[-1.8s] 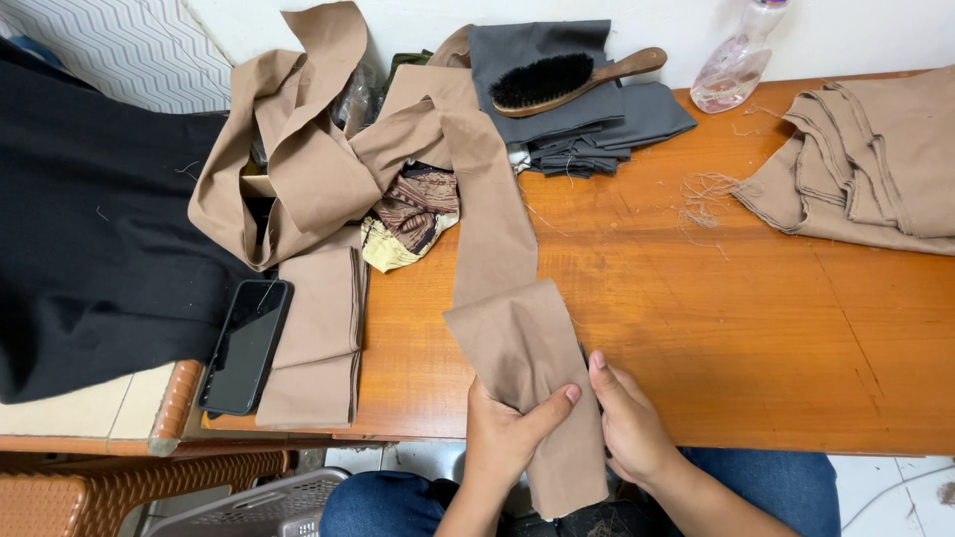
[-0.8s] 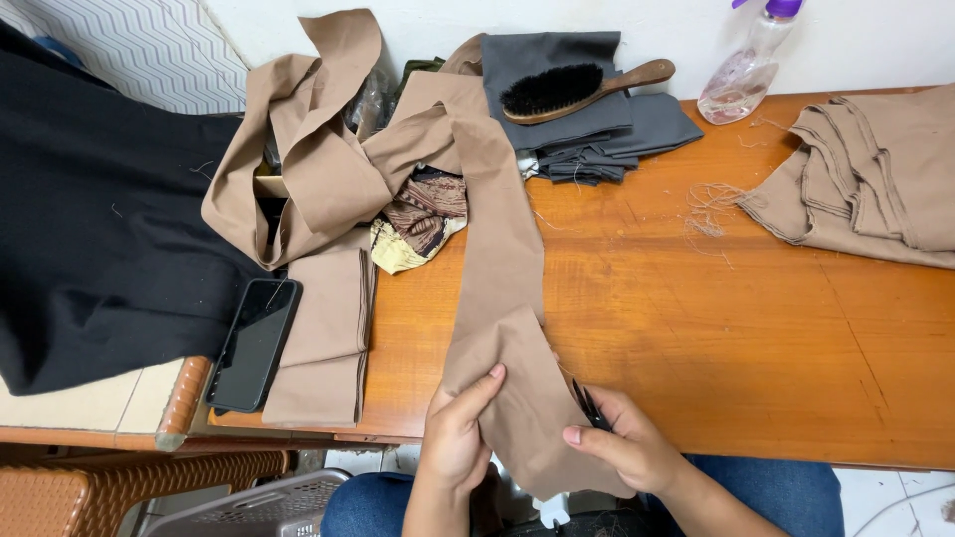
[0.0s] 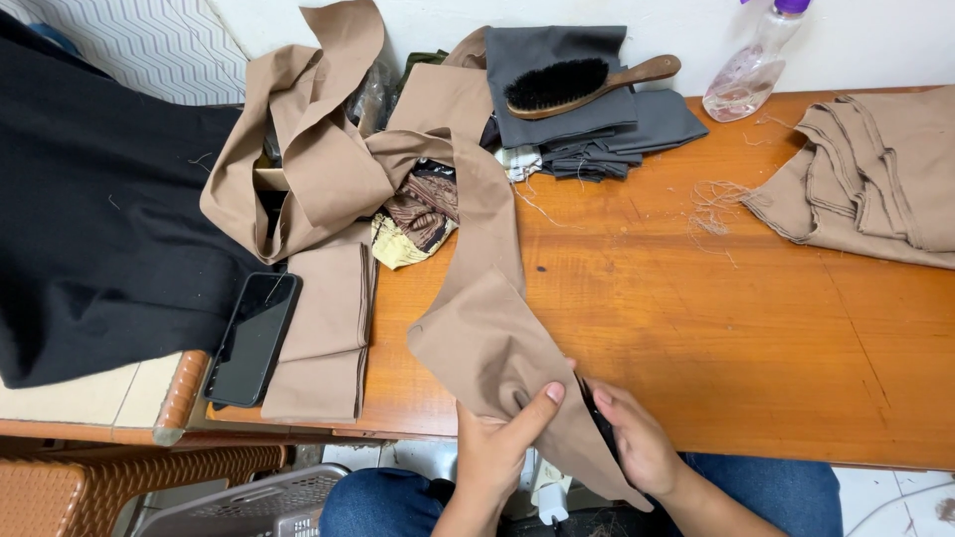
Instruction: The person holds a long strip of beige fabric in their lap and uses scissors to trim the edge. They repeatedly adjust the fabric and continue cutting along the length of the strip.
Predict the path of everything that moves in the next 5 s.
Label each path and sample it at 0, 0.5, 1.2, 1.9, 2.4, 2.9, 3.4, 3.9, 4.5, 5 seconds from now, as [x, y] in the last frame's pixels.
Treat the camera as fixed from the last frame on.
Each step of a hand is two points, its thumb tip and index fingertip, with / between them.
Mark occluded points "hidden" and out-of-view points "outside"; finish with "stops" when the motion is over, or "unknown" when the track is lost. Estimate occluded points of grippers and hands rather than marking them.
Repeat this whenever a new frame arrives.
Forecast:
small black scissors: [600, 418] [602, 418] [600, 410] [594, 398] [597, 407] stops
left hand: [562, 388]/[555, 355] [565, 381]/[542, 345] [567, 373]/[547, 350] [567, 373]/[546, 349] [565, 370]/[546, 358] [566, 369]/[541, 346] [570, 372]/[545, 345] [571, 372]/[548, 350] [573, 371]/[552, 352] [568, 368]/[543, 334]
right hand: [595, 395]/[555, 372] [599, 375]/[546, 388] [596, 366]/[538, 371] [595, 371]/[545, 370] [594, 370]/[547, 385] [593, 369]/[546, 384] stops

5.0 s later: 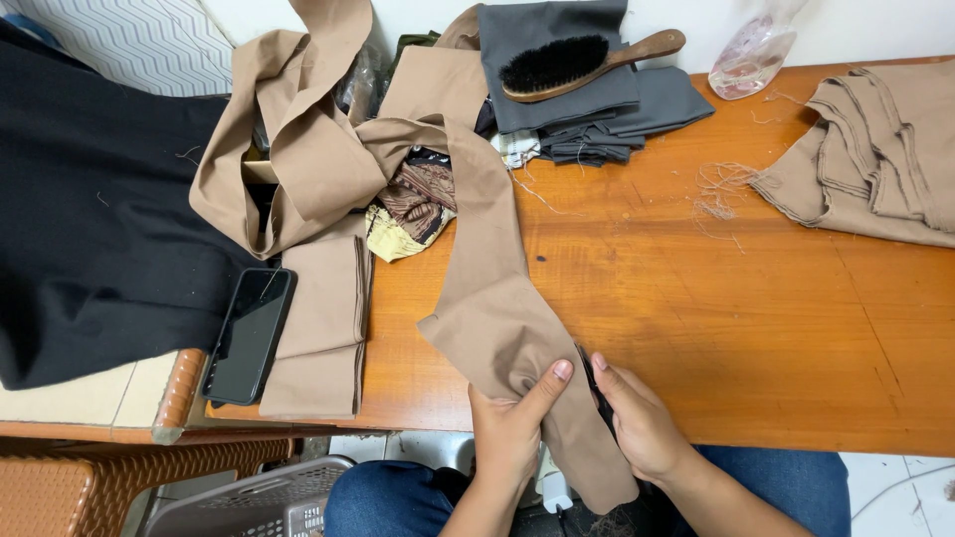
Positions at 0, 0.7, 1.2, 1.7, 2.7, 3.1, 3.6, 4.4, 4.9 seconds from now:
long beige fabric strip: [491, 295] [493, 297] [493, 298] [494, 298] [494, 299] [493, 298] [487, 302] [448, 310] [459, 306]
small black scissors: [601, 400] [601, 400] [603, 402] [602, 402] [601, 403] [599, 396] [595, 393] [603, 390] [613, 374]
left hand: [565, 364]/[539, 328] [571, 363]/[555, 337] [573, 365]/[552, 340] [574, 363]/[558, 353] [574, 365]/[555, 349] [570, 364]/[554, 346] [487, 376]/[513, 332] [543, 390]/[523, 374] [546, 395]/[529, 365]
right hand: [599, 358]/[550, 361] [603, 350]/[599, 401] [599, 353]/[549, 361] [600, 354]/[556, 370] [596, 351]/[538, 360] [598, 351]/[544, 367] [563, 400]/[584, 411] [582, 387]/[573, 398] [583, 369]/[580, 381]

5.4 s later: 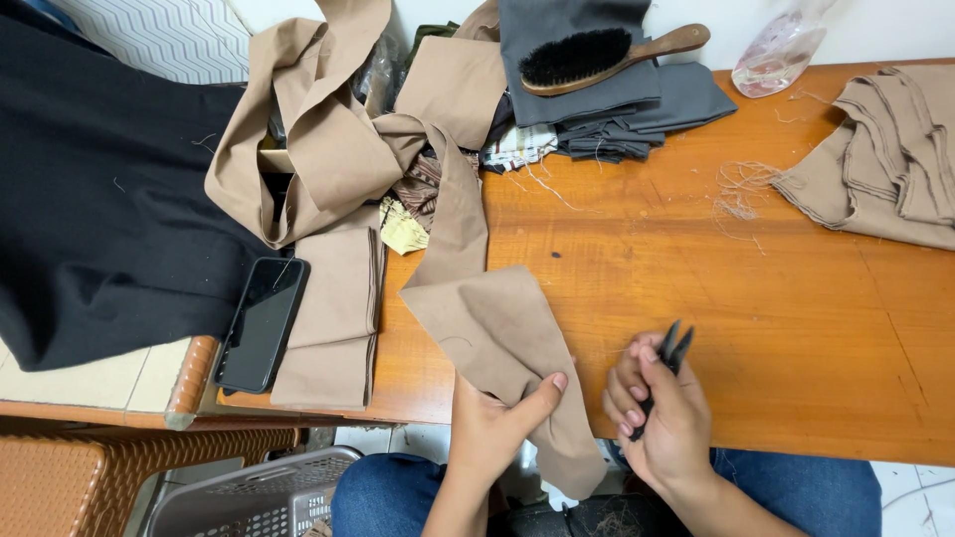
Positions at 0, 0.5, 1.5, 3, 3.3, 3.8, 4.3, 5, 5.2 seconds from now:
small black scissors: [664, 367] [614, 394] [633, 391] [643, 386] [638, 387] [629, 385] [614, 408] stops
left hand: [560, 377]/[540, 354] [552, 375]/[537, 374] [527, 384]/[543, 357] [518, 370]/[551, 354] [499, 350]/[510, 318] [560, 371]/[525, 325] [576, 369]/[536, 332] [580, 367]/[519, 316] [580, 367]/[519, 315]
right hand: [643, 351]/[634, 358] [575, 399]/[579, 396] [595, 398]/[618, 424] [581, 399]/[635, 404] [577, 402]/[628, 406] [622, 374]/[622, 398] [609, 369]/[561, 371] [608, 366]/[559, 368] [605, 364]/[556, 376]

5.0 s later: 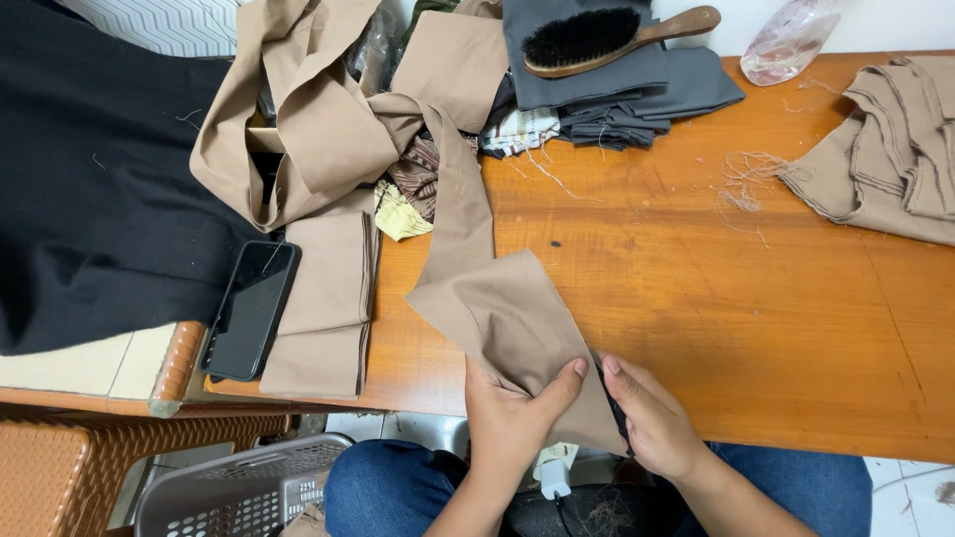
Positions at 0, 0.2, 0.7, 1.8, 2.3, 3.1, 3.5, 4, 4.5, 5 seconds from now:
left hand: [582, 362]/[519, 307] [582, 361]/[519, 307] [580, 360]/[521, 307] [578, 362]/[513, 305] [575, 362]/[525, 313] [576, 363]/[524, 311] [579, 363]/[524, 309] [588, 367]/[537, 315] stops

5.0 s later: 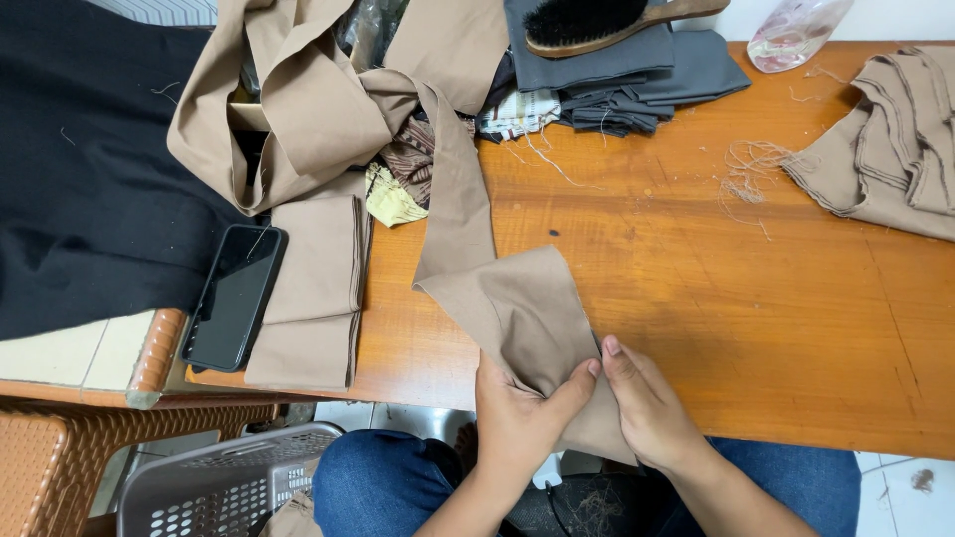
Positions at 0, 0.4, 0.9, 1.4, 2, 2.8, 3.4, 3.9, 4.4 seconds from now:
long beige fabric strip: [477, 276] [479, 275] [485, 277] [488, 277] [488, 277] [483, 300] [500, 278] [483, 266] [477, 272]
small black scissors: [616, 387] [618, 385] [620, 382] hidden hidden [618, 378] [617, 386] [617, 381] [626, 369]
left hand: [595, 362]/[539, 307] [593, 359]/[539, 305] [600, 361]/[555, 310] [606, 365]/[556, 307] [605, 364]/[557, 307] [514, 358]/[522, 324] [496, 342]/[521, 302] [510, 412]/[508, 304] [542, 375]/[530, 321]
right hand: [607, 339]/[555, 356] [606, 339]/[553, 363] [618, 335]/[564, 332] [620, 330]/[556, 330] [619, 329]/[559, 336] [596, 386]/[585, 390] [595, 389]/[618, 403] [594, 382]/[618, 397] [601, 369]/[597, 373]

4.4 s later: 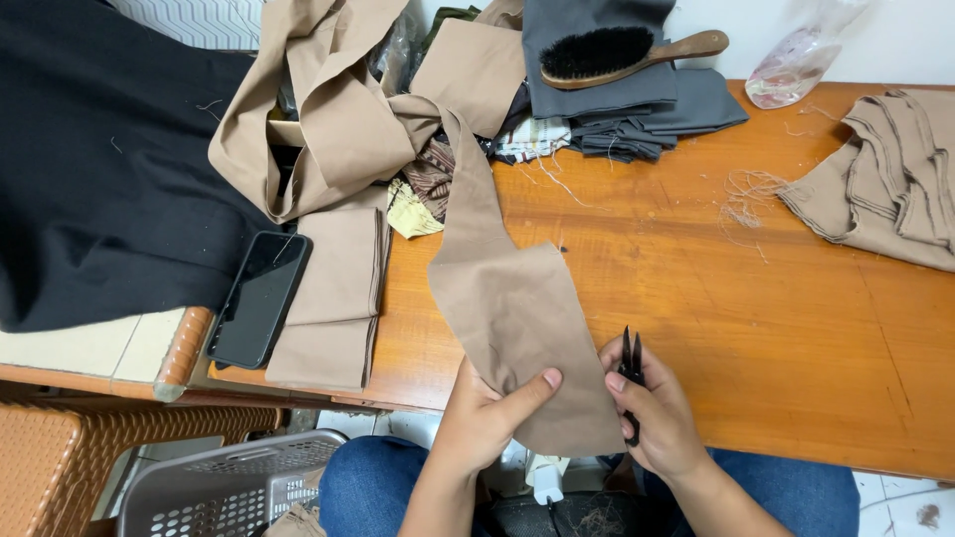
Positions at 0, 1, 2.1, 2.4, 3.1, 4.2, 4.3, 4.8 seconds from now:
long beige fabric strip: [497, 276] [551, 290] [547, 289] [540, 294] [509, 284] [521, 281] [519, 281] [498, 276]
small black scissors: [631, 374] [651, 365] [640, 372] [637, 381] [624, 376] [638, 363] [641, 360] [615, 388]
left hand: [555, 372]/[544, 323] [503, 336]/[520, 332] [439, 383]/[486, 361] [558, 378]/[579, 352] [469, 341]/[508, 307] [564, 382]/[513, 386] [559, 379]/[519, 380] [549, 356]/[526, 310]
right hand: [608, 373]/[604, 378] [611, 362]/[598, 340] [603, 380]/[586, 346] [597, 392]/[577, 356] [578, 386]/[591, 381] [602, 362]/[600, 368] [606, 359]/[602, 364] [623, 360]/[581, 375]

